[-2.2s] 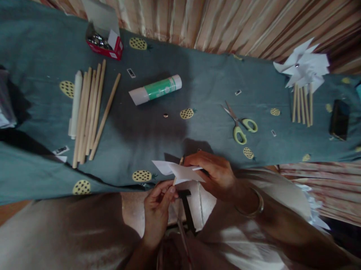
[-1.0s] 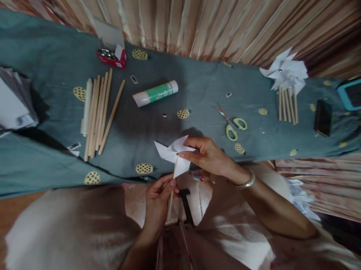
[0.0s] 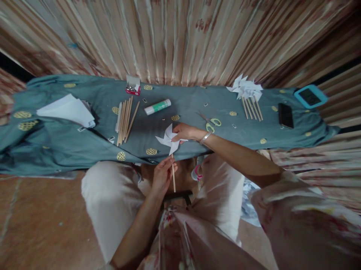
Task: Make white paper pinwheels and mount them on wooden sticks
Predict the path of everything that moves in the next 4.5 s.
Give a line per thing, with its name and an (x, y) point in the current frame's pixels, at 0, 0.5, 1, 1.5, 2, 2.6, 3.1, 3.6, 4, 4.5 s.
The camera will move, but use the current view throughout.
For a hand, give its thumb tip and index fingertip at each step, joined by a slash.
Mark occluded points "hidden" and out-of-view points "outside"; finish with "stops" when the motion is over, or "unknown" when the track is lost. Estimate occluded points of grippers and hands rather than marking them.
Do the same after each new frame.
white paper pinwheel on a wooden stick: (171, 142) (171, 141) (171, 142) (171, 141) (170, 140) (171, 112) (180, 107) (180, 104) (177, 102) (180, 103)
left hand: (176, 158)/(173, 157) (177, 158)/(172, 157) (177, 158)/(173, 157) (177, 158)/(173, 157) (174, 158)/(171, 157) (173, 132)/(170, 130) (179, 124)/(175, 123) (181, 125)/(177, 127) (177, 122)/(173, 124) (179, 123)/(174, 125)
right hand: (171, 144)/(175, 140) (169, 145)/(173, 140) (170, 144)/(173, 140) (169, 145)/(172, 140) (165, 143)/(173, 139) (181, 110)/(178, 117) (176, 111)/(178, 111) (177, 110)/(178, 109) (189, 100)/(190, 103) (185, 105)/(186, 105)

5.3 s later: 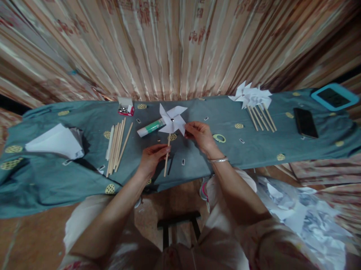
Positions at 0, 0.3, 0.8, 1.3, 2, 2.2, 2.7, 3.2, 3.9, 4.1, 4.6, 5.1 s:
white paper pinwheel on a wooden stick: (172, 122) (171, 121) (170, 122) (171, 121) (178, 126) (179, 126) (177, 126) stops
right hand: (182, 125)/(185, 129) (181, 128)/(183, 131) (176, 131)/(179, 134) (171, 135)/(174, 138) (189, 119)/(190, 121) (187, 121)/(188, 123) (185, 123)/(187, 125) (182, 124)/(184, 128) (178, 126)/(183, 133) (176, 126)/(180, 134) (196, 116)/(197, 127) (187, 121)/(188, 125)

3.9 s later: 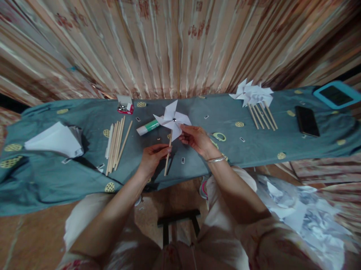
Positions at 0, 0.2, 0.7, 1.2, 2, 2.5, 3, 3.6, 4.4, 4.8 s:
right hand: (178, 124)/(182, 131) (176, 125)/(180, 133) (196, 114)/(197, 125) (187, 119)/(187, 123) (183, 124)/(185, 130) (181, 127)/(184, 133) (177, 130)/(179, 136) (173, 132)/(176, 139) (191, 116)/(192, 119) (187, 118)/(189, 122)

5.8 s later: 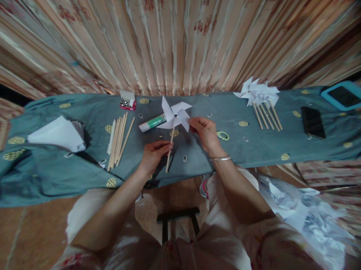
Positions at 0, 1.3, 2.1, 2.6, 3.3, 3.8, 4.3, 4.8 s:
right hand: (186, 120)/(189, 124) (178, 126)/(182, 133) (180, 130)/(184, 139) (195, 113)/(193, 122) (191, 117)/(194, 126) (188, 120)/(190, 127) (185, 122)/(187, 129) (184, 125)/(186, 130)

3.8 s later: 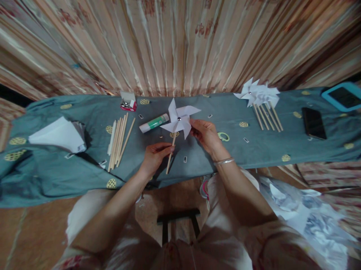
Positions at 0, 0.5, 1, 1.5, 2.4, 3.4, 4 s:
white paper pinwheel on a wooden stick: (179, 121) (179, 121) (179, 121) (178, 121) (163, 111) (174, 116) (173, 115)
left hand: (178, 147)/(174, 146) (179, 147)/(174, 146) (178, 147)/(174, 145) (178, 146)/(174, 145) (169, 140)/(166, 139) (176, 144)/(173, 145) (176, 144)/(173, 144)
right hand: (189, 121)/(191, 128) (185, 123)/(187, 130) (184, 126)/(186, 131) (180, 128)/(181, 134) (164, 152)/(169, 156) (190, 125)/(192, 130) (180, 132)/(184, 138)

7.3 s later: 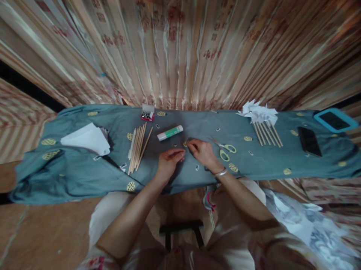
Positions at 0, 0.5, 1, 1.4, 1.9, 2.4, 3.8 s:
folded white paper triangle: (89, 138) (89, 138) (89, 138) (89, 138) (89, 137) (146, 142) (189, 160)
right hand: (190, 145)/(188, 147) (185, 148)/(183, 148) (185, 149)/(183, 149) (186, 149)/(183, 149) (186, 149)/(183, 148) (187, 149)/(183, 148) (195, 162)/(195, 165)

